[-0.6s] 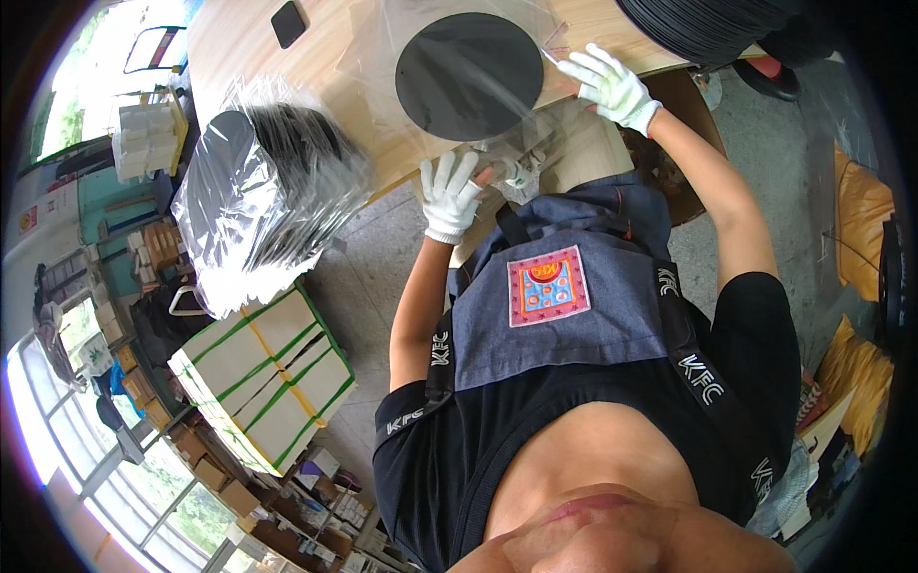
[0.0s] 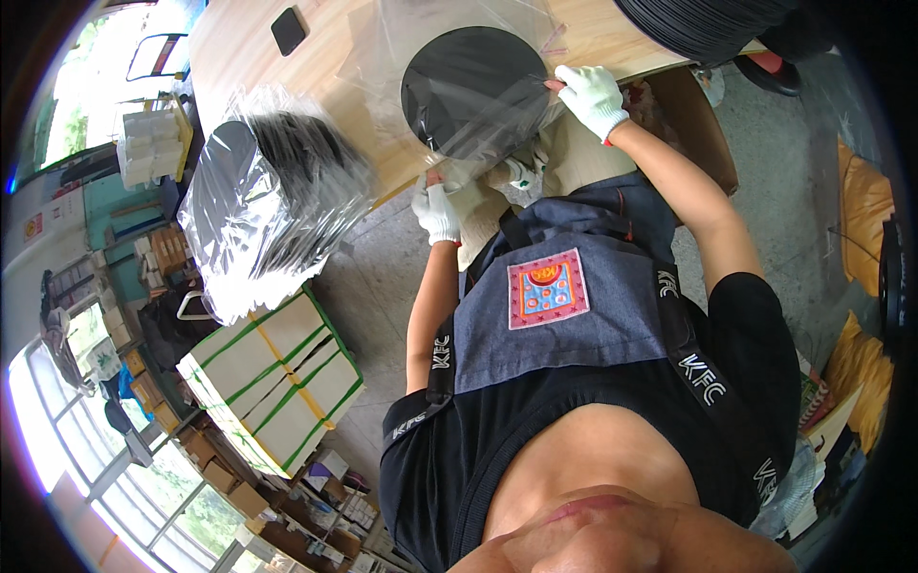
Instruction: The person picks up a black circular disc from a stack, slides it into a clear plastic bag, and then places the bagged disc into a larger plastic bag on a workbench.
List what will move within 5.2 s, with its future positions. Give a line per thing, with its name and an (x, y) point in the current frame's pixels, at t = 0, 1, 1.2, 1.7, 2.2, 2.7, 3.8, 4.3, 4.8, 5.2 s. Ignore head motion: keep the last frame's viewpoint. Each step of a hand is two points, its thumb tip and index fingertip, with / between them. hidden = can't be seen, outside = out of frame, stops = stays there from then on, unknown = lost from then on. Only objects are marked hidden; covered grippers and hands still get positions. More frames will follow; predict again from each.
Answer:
black disc in clear plastic bag: (475, 93) (452, 78) (346, 96) (244, 197) (219, 184) stops
black circular disc: hidden hidden hidden hidden hidden hidden outside (506, 66) (557, 114) (526, 156)
left hand: (429, 171)/(443, 181) (401, 109)/(406, 110) (283, 207)/(271, 187) (241, 293)/(221, 277) (312, 261)/(285, 230) (539, 222)/(549, 198) (491, 94)/(474, 55) (458, 86)/(437, 83) (442, 121)/(431, 106) (425, 122)/(424, 106)
right hand: (552, 83)/(565, 81) (551, 104)/(543, 127) (479, 100)/(478, 117) (370, 354)/(360, 338) (405, 515)/(383, 496) unknown

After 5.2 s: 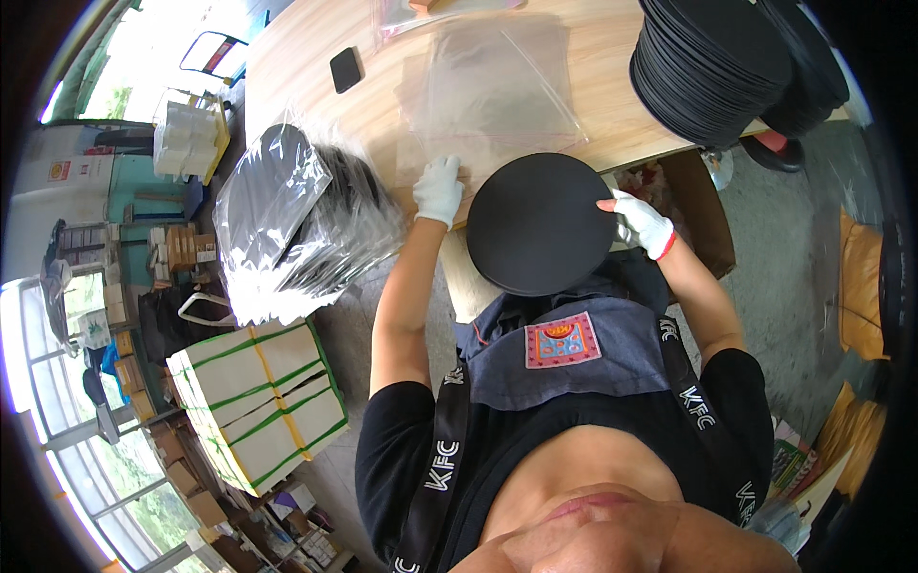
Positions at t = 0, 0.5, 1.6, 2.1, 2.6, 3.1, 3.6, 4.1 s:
black circular disc: (541, 223) (525, 138) (452, 157) (452, 157) (452, 157) (452, 157) (471, 177) (480, 187)
clear plastic bag: (496, 103) (495, 109) (478, 146) (484, 156) (490, 164) (481, 159) (489, 166) (492, 167)
left hand: (454, 183)/(456, 167) (481, 195)/(491, 178) (483, 244)/(486, 243) (468, 255)/(477, 257) (450, 264)/(459, 260) (432, 255)/(431, 245) (460, 264)/(459, 260) (439, 250)/(450, 252)
right hand: (601, 203)/(585, 191) (573, 175)/(572, 159) (514, 227)/(509, 228) (479, 260)/(480, 251) (711, 244)/(720, 241) (579, 189)/(545, 172) (580, 198)/(574, 189) (571, 179)/(571, 165)

